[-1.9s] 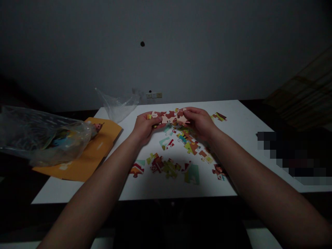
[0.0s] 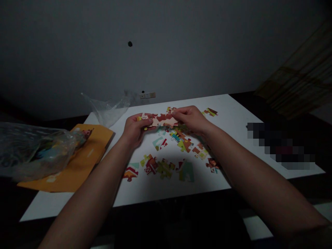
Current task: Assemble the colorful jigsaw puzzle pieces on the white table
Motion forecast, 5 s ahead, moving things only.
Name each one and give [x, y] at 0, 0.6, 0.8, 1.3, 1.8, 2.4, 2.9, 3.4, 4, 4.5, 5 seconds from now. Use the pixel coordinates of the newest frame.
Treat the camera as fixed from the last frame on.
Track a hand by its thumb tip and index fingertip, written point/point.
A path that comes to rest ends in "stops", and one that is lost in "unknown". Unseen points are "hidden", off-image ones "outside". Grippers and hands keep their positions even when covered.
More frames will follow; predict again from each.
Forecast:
peach and red puzzle piece: [170, 120] [171, 121] [170, 120] [172, 120] [172, 121] [170, 121] [167, 124] [167, 130] stops
right hand: [169, 114]/[171, 119] [170, 114]/[172, 119] [168, 116]/[173, 117] [167, 121]/[174, 118] [167, 121]/[174, 119] [167, 121]/[168, 113] [163, 128]/[161, 119] [163, 131]/[162, 123] [161, 133]/[167, 130] stops

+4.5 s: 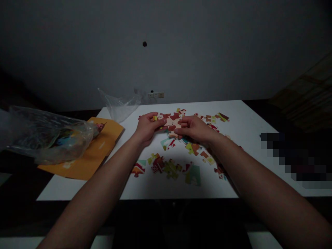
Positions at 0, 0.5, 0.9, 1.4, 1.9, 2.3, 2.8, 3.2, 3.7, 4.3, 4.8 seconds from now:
peach and red puzzle piece: [176, 131] [176, 132] [177, 129] [175, 131] [184, 116] [181, 120] [181, 120] [181, 120] [182, 120] [186, 118] [185, 118]
right hand: [172, 133]/[176, 131] [173, 132]/[177, 129] [175, 127]/[182, 128] [173, 131]/[171, 126] [182, 115]/[182, 111] [179, 117]/[185, 115] [179, 117]/[186, 117] [178, 117]/[186, 116] [178, 119]/[186, 116] [179, 118]/[188, 114] [179, 117]/[181, 115]

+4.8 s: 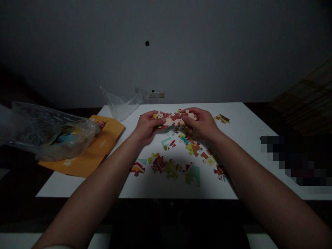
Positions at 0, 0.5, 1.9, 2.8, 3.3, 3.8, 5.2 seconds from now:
red, peach and yellow puzzle section: [165, 118] [166, 118] [166, 116] [166, 116] [173, 127] [172, 127] [165, 120]
peach and red puzzle piece: [186, 119] [186, 117] [178, 128] [180, 136] [184, 114] [183, 118] [182, 123]
left hand: [169, 121]/[164, 117] [170, 123]/[164, 118] [170, 119]/[162, 117] [170, 118]/[162, 116] [176, 129]/[171, 124] [175, 129]/[170, 125] [168, 122]/[162, 119]
right hand: [180, 117]/[182, 116] [181, 116]/[183, 117] [170, 125]/[175, 124] [174, 133]/[179, 130] [182, 110]/[186, 118] [176, 118]/[180, 122] [185, 120]/[188, 124]

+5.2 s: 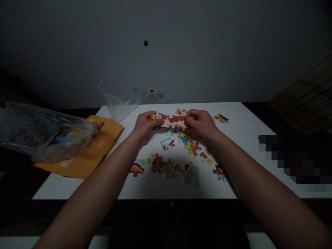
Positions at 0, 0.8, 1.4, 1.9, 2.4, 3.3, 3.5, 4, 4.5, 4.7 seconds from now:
red, peach and yellow puzzle section: [163, 120] [164, 120] [164, 121] [165, 122] [164, 120] [162, 117] [162, 117] [162, 118] [166, 122] [170, 127]
peach and red puzzle piece: [181, 122] [178, 124] [179, 124] [180, 124] [179, 121] [178, 117] [178, 119] [178, 118] stops
left hand: [167, 122]/[160, 119] [169, 122]/[165, 118] [160, 108]/[160, 116] [163, 113]/[162, 118] [167, 121]/[163, 119] [164, 117]/[160, 115] [165, 117]/[161, 116] [165, 118]/[161, 117] [169, 122]/[165, 120] [171, 127]/[168, 125]
right hand: [184, 119]/[187, 124] [178, 121]/[183, 122] [179, 121]/[185, 121] [178, 121]/[185, 121] [180, 119]/[183, 118] [180, 118]/[183, 120] [181, 118]/[184, 120] [181, 116]/[183, 119] stops

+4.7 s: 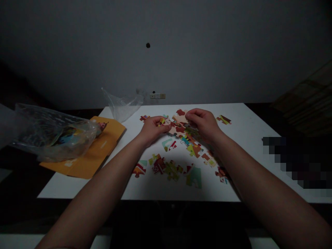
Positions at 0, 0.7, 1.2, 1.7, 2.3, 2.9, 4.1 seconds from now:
red, peach and yellow puzzle section: [172, 128] [174, 132] [172, 129] [168, 123] [169, 123] [165, 118] [162, 115]
left hand: [173, 128]/[170, 126] [175, 132]/[173, 129] [174, 129]/[171, 128] [172, 123]/[168, 122] [171, 124]/[167, 122] [167, 117]/[163, 117] [165, 115]/[159, 115]

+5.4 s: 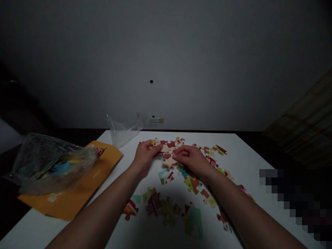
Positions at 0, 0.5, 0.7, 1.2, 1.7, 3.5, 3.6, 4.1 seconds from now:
red, peach and yellow puzzle section: [163, 147] [164, 148] [164, 148] [164, 148] [165, 150] [158, 142] [155, 146] [137, 168]
peach and red puzzle piece: [170, 160] [170, 159] [170, 158] [171, 157] [171, 158] [163, 152] [161, 154] [141, 180]
left hand: [167, 145]/[162, 145] [167, 146]/[162, 146] [166, 147]/[162, 145] [166, 147]/[161, 147] [166, 148]/[161, 146] [160, 143]/[153, 140] [157, 146]/[151, 143] [139, 167]/[133, 163]
right hand: [171, 158]/[174, 156] [172, 156]/[174, 153] [172, 156]/[174, 154] [173, 156]/[175, 153] [174, 159]/[176, 150] [190, 137]/[188, 146] [189, 138]/[187, 146] [171, 180]/[163, 170]

